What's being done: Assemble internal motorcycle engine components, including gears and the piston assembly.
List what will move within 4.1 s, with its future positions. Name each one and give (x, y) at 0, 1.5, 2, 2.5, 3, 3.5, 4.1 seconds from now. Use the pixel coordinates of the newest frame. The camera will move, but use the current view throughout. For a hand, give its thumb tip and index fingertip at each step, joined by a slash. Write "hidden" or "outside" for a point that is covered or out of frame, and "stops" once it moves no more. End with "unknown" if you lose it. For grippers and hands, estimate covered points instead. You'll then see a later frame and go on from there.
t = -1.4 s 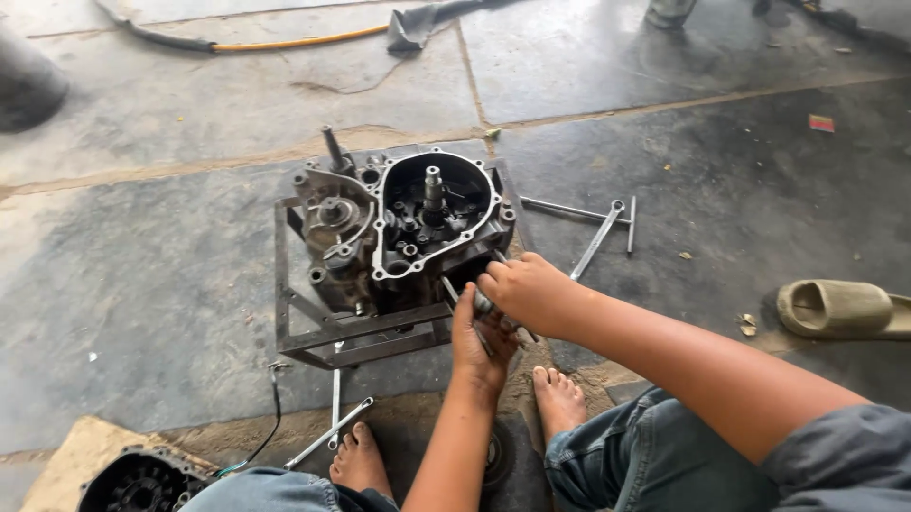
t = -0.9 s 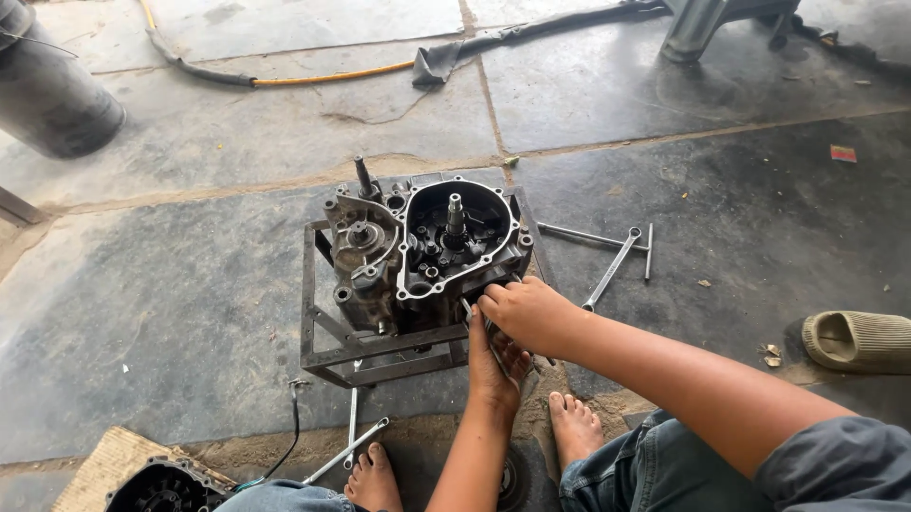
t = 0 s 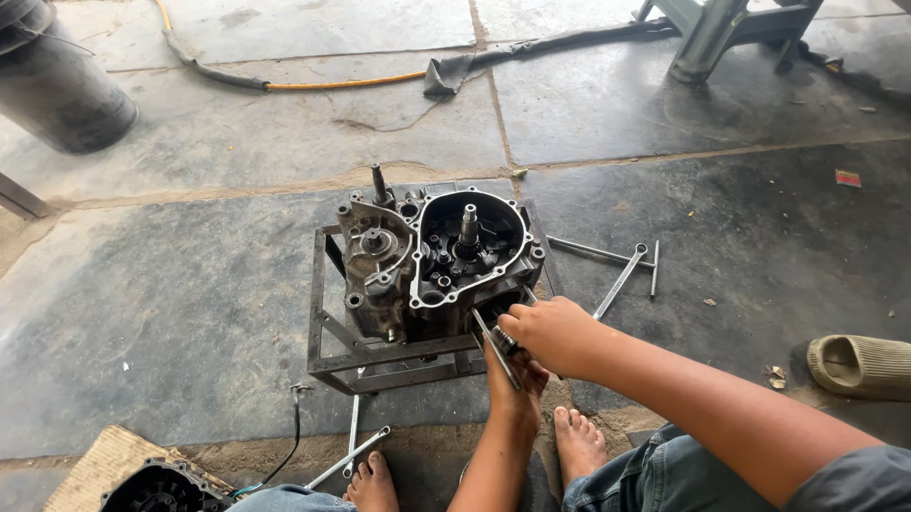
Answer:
left hand: (481, 334)/(524, 343) (484, 331)/(528, 333) (488, 341)/(532, 327) (488, 342)/(526, 329) (469, 347)/(514, 333) (467, 332)/(511, 323) (477, 333)/(521, 318)
right hand: (537, 354)/(510, 323) (522, 360)/(521, 339) (524, 352)/(528, 336) (523, 362)/(521, 342) (528, 348)/(504, 334) (515, 345)/(495, 324) (529, 371)/(506, 341)

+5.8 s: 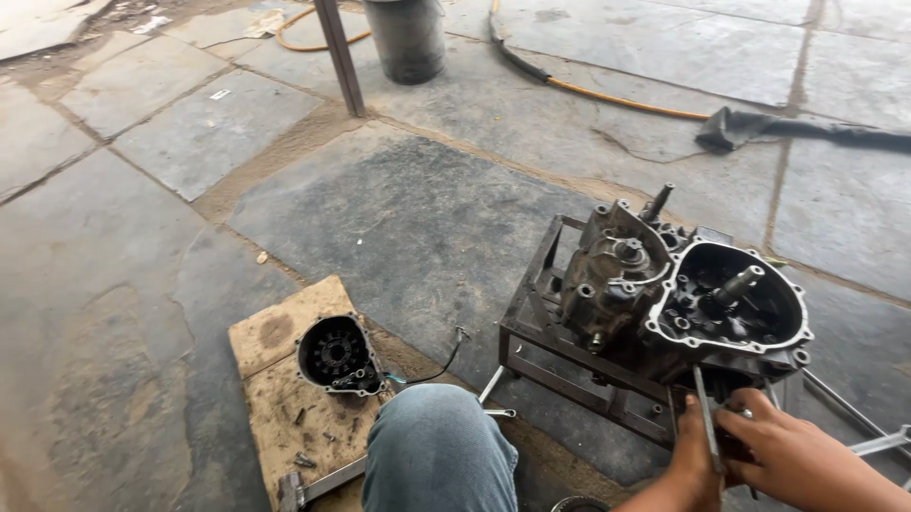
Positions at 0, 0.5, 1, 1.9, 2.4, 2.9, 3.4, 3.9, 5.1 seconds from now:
metal engine piston with ring grooves: (727, 422) (740, 416) (711, 412) (730, 421) (736, 424) (739, 421) (729, 421) (724, 417) (733, 412)
left hand: (685, 398)/(725, 408) (641, 352)/(659, 355) (692, 399)/(702, 405) (681, 396)/(741, 416) (700, 399)/(744, 414) (704, 399)/(747, 425) (705, 408)/(762, 440) (698, 409)/(733, 424) (693, 408)/(725, 423)
right hand: (735, 471)/(712, 418) (737, 430)/(722, 398) (719, 474)/(705, 429) (736, 482)/(723, 438) (745, 479)/(732, 442) (751, 489)/(747, 458) outside/(753, 488) outside/(744, 472) unknown

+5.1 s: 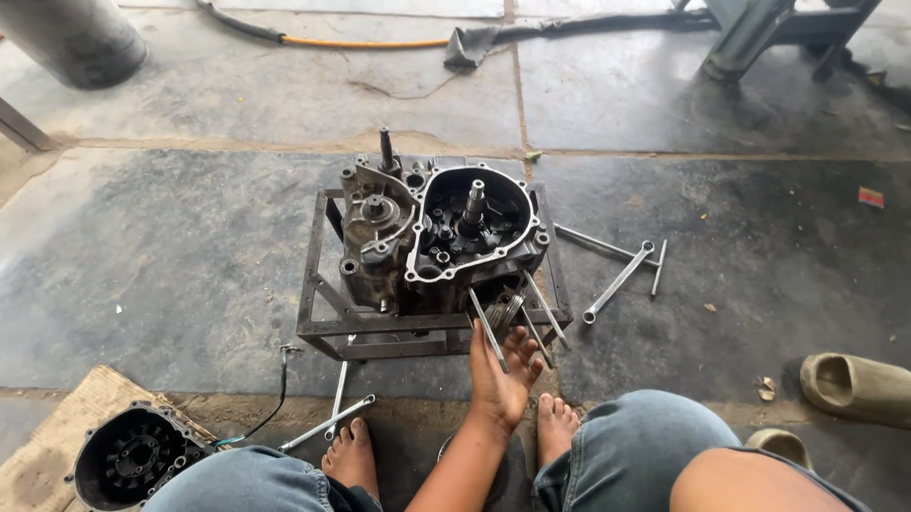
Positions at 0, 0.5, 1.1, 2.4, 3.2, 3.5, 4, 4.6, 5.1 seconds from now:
metal engine piston with ring grooves: (504, 313) (505, 311) (504, 314) (509, 317) (513, 322) (515, 323) (515, 327) (527, 323) (522, 324)
left hand: (473, 326)/(503, 324) (477, 322)/(507, 322) (482, 329)/(513, 330) (482, 314)/(495, 311) (484, 313)/(510, 323) (476, 316)/(515, 320) (490, 320)/(515, 326) (505, 328)/(532, 328) (498, 328)/(520, 328)

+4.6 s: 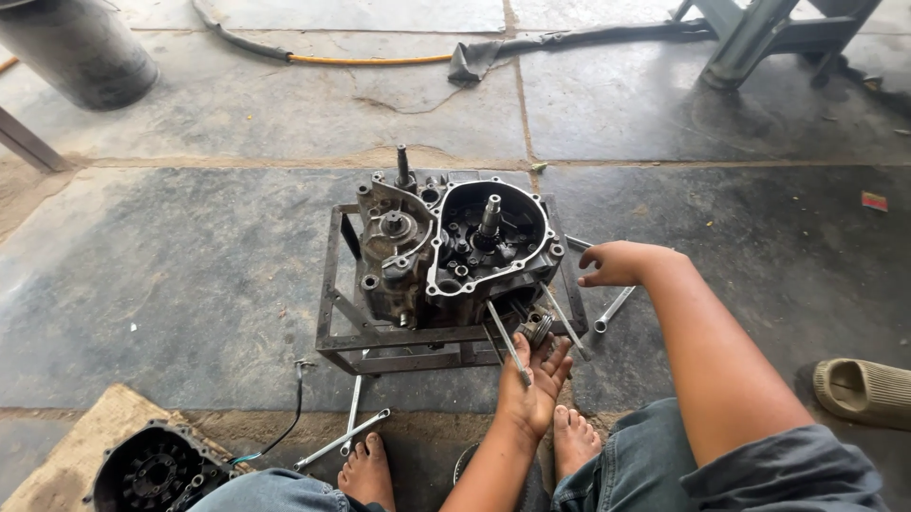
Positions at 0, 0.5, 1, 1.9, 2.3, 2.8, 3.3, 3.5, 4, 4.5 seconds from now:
metal engine piston with ring grooves: (535, 327) (532, 329) (510, 314) (516, 314) (526, 324) (527, 333) (524, 330) (522, 332) (524, 329) (524, 341)
left hand: (514, 333)/(541, 332) (508, 333)/(529, 332) (496, 322)/(514, 318) (480, 309)/(513, 309) (504, 302)/(537, 317) (508, 302)/(530, 313) (501, 298)/(519, 305) (501, 297)/(518, 303) (503, 301)/(524, 306) (506, 312)/(530, 314)
right hand: (579, 284)/(585, 265) (584, 287)/(588, 267) (590, 290)/(594, 269) (539, 270)/(554, 278) (516, 309)/(532, 314) (518, 319)/(529, 327) (514, 317)/(524, 323) (515, 318)/(526, 326) (521, 319)/(555, 323) (549, 339)/(524, 310)

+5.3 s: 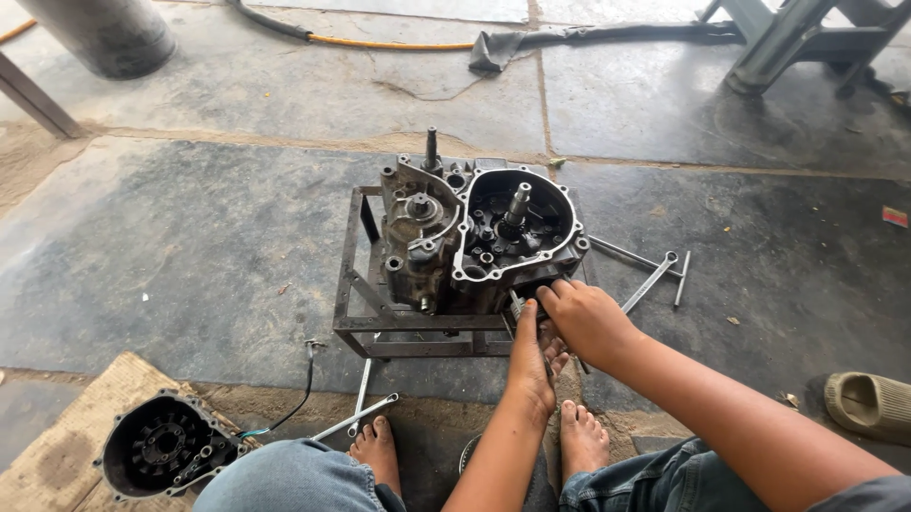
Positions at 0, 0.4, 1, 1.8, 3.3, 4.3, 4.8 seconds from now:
right hand: (558, 318)/(545, 293) (558, 319)/(536, 293) (557, 327)/(549, 298) (560, 317)/(553, 295) (561, 326)/(543, 293) (552, 325)/(548, 307) (546, 332)/(545, 306)

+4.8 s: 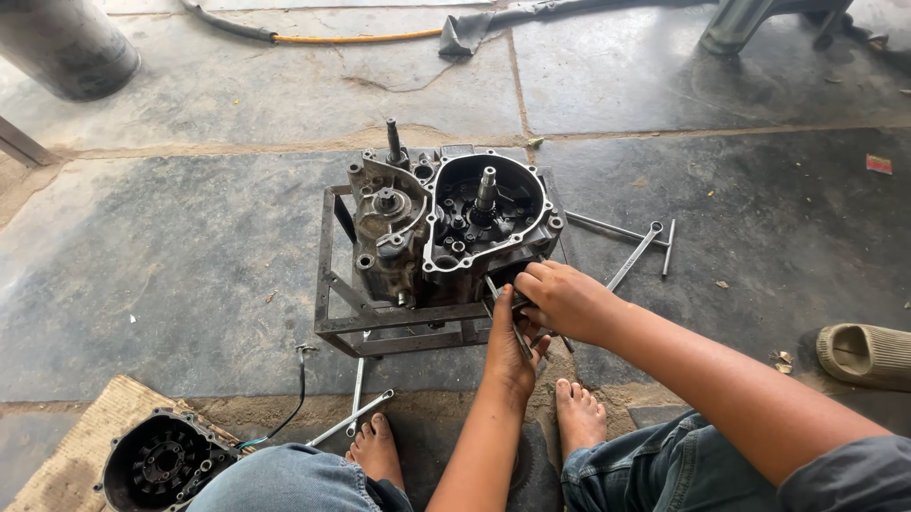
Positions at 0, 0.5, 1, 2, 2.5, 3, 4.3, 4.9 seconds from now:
metal engine piston with ring grooves: (520, 306) (516, 310) (518, 309) (515, 312) (517, 312) (517, 311) (494, 304) (491, 301)
left hand: (505, 290)/(526, 299) (501, 290)/(525, 293) (500, 286)/(524, 300) (499, 287)/(537, 298) (500, 288)/(534, 299) (500, 288)/(535, 300) (492, 293)/(539, 302) (487, 293)/(531, 298)

